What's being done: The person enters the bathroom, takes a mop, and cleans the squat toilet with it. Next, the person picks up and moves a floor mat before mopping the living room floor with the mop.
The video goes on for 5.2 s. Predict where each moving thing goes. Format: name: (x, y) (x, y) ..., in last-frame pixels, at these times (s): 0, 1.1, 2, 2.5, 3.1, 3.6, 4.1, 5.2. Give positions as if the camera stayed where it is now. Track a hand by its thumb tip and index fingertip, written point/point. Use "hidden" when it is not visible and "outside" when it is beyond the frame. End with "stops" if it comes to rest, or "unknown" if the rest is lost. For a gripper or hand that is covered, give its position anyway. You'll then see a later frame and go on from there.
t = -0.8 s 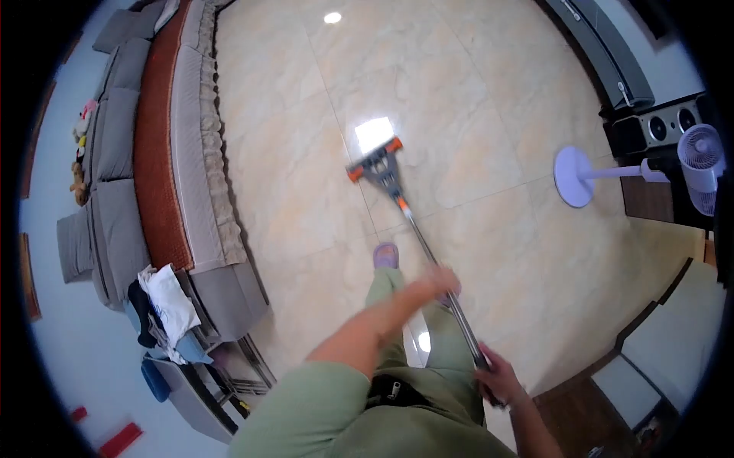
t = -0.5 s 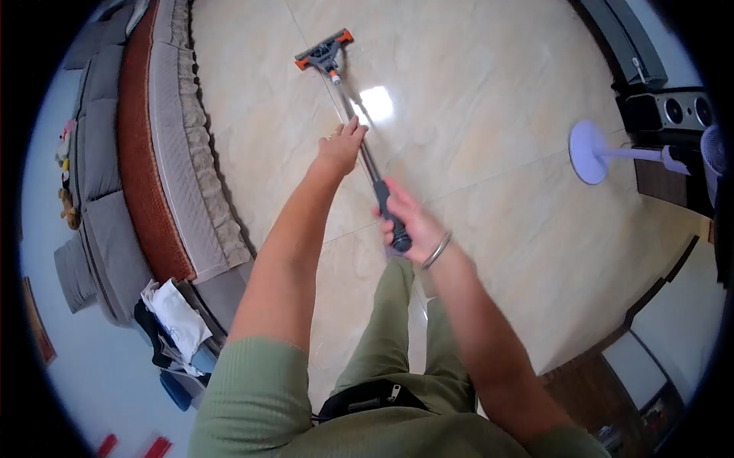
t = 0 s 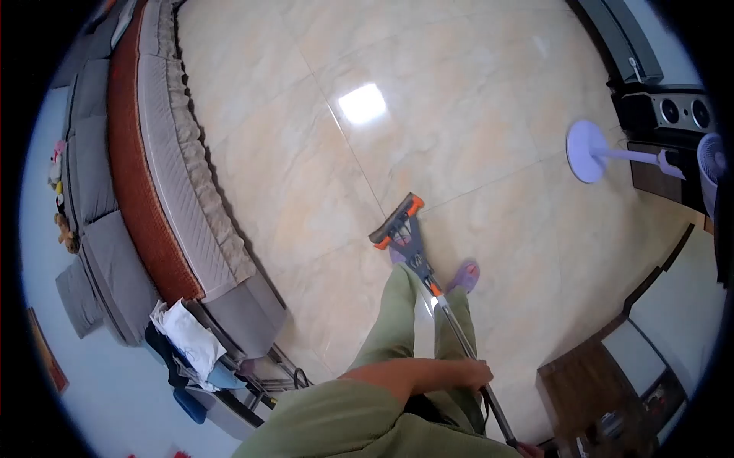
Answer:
grey and orange sponge mop: (450, 314) (528, 311) (564, 240) (546, 73) (609, 261) (623, 146) (614, 130) (624, 155)
left hand: (475, 388)/(481, 382) (533, 374)/(537, 368) (585, 330)/(592, 323) (543, 122)/(545, 111) (608, 328)/(613, 323) (614, 199)/(616, 190) (633, 192)/(638, 190) (642, 211)/(643, 210)
right hand: (518, 448)/(514, 443) (572, 423)/(567, 419) (636, 380)/(627, 380) (603, 170)/(593, 167) (646, 366)/(638, 365) (656, 245)/(650, 239) (673, 237)/(665, 235) (706, 245)/(699, 248)

